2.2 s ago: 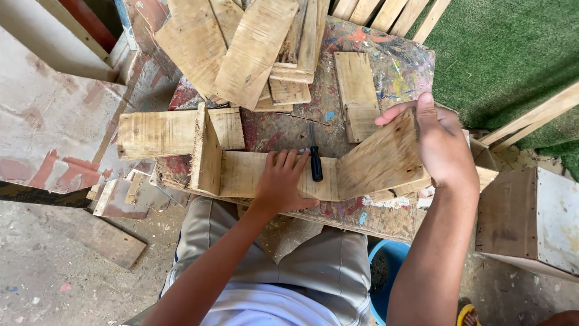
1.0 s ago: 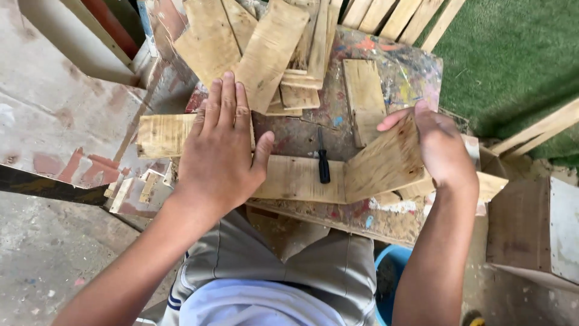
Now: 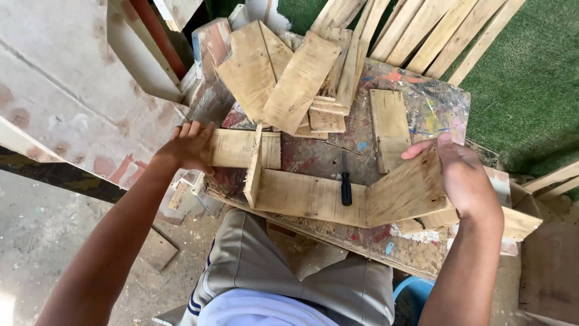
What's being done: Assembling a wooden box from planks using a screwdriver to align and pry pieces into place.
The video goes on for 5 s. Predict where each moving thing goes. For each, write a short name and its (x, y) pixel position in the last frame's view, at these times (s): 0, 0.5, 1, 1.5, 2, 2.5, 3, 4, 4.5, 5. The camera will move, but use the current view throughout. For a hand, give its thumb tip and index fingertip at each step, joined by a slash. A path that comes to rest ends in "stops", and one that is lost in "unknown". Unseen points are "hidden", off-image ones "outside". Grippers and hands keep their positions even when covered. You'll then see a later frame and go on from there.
long pale plank with dark cross-grain marks: (232, 149) (221, 147) (306, 143) (346, 171) (336, 170) (344, 173) (343, 173) (345, 167) (346, 170) (220, 82)
short brownish plank with dark streaks: (407, 188) (411, 189) (406, 200) (444, 194) (432, 182) (440, 185) (439, 188) (441, 182) (406, 216) (441, 134)
left hand: (211, 176)/(214, 123) (196, 175)/(199, 139) (240, 194)/(253, 117) (302, 210)/(307, 142) (307, 207)/(308, 141) (304, 207)/(314, 136) (302, 208)/(318, 135) (306, 200)/(312, 135) (307, 204)/(316, 132) (222, 128)/(202, 20)
right hand: (444, 131)/(409, 154) (444, 136)/(411, 158) (444, 135)/(411, 152) (448, 134)/(422, 159) (445, 134)/(415, 144) (445, 134)/(415, 144) (446, 133)/(412, 146) (451, 133)/(426, 150) (433, 142)/(430, 147) (522, 137)/(511, 137)

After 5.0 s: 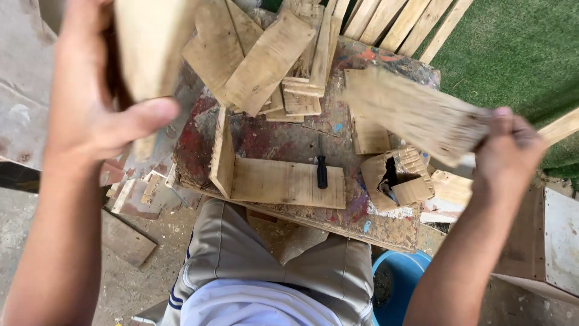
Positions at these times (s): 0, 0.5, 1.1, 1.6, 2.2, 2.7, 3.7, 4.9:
long pale plank with dark cross-grain marks: (152, 45) (144, 51) (129, 87) (116, 131) (146, 116) (226, 83) (248, 97) (333, 148)
short brownish plank with dark streaks: (416, 113) (343, 111) stops
medium pale plank with nail holes: (366, 97) (366, 97) (372, 94) (380, 34) (393, 167) (393, 182) (374, 179) (407, 204)
left hand: (183, 110)/outside (149, 146)/(100, 71) (137, 173)/(98, 119) (131, 217)/(111, 155) (155, 203)/(136, 133) (202, 170)/(166, 77) (208, 181)/(178, 92) (291, 192)/(291, 119)
right hand: (493, 114)/(482, 114) (364, 134)/(379, 116) (380, 119)/(395, 119) (395, 134)/(421, 113) (360, 196)/(369, 195) (358, 196)/(365, 196) stops

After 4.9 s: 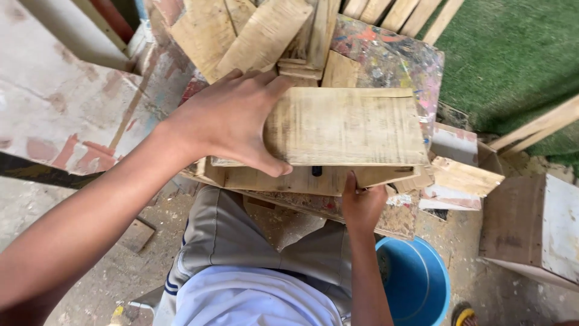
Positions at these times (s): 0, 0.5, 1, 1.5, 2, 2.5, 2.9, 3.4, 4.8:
long pale plank with dark cross-grain marks: (321, 126) (314, 134) (311, 135) (309, 136) (313, 144) (316, 134) (311, 130) (313, 131) (327, 132)
medium pale plank with nail holes: (385, 174) (398, 181) (393, 180) (393, 180) (420, 146) (390, 180) (388, 175) (389, 176) (372, 178)
left hand: (279, 172)/(278, 95) (275, 175)/(280, 98) (272, 176)/(273, 103) (271, 179)/(269, 103) (270, 185)/(279, 103) (270, 176)/(276, 96) (271, 173)/(271, 98) (271, 174)/(271, 98) (276, 174)/(277, 93)

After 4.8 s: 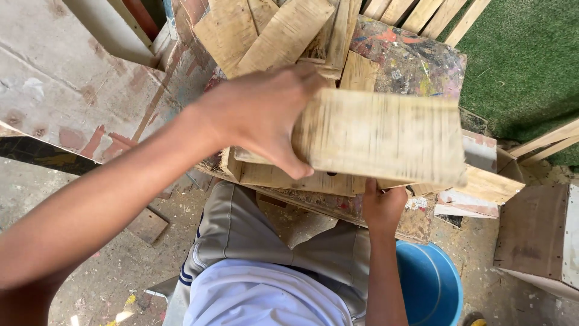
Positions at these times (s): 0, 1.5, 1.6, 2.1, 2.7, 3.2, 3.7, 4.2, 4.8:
long pale plank with dark cross-grain marks: (355, 134) (344, 124) (344, 125) (340, 124) (366, 107) (376, 88) (386, 77) (352, 121) (346, 127)
medium pale plank with nail holes: (394, 184) (394, 177) (394, 178) (392, 178) (391, 166) (369, 154) (367, 165) (411, 174) (404, 178)
left hand: (302, 172)/(308, 94) (304, 161)/(309, 89) (303, 161)/(309, 88) (299, 163)/(308, 90) (309, 149)/(315, 76) (317, 140)/(321, 60) (321, 132)/(321, 65) (309, 158)/(313, 98) (305, 162)/(313, 95)
right hand: (370, 178)/(377, 176) (416, 157)/(444, 109) (414, 159)/(439, 110) (407, 154)/(427, 111) (440, 167)/(449, 112) (373, 169)/(395, 137) (359, 201)/(388, 157) (473, 176)/(470, 127) (477, 158)/(449, 106)

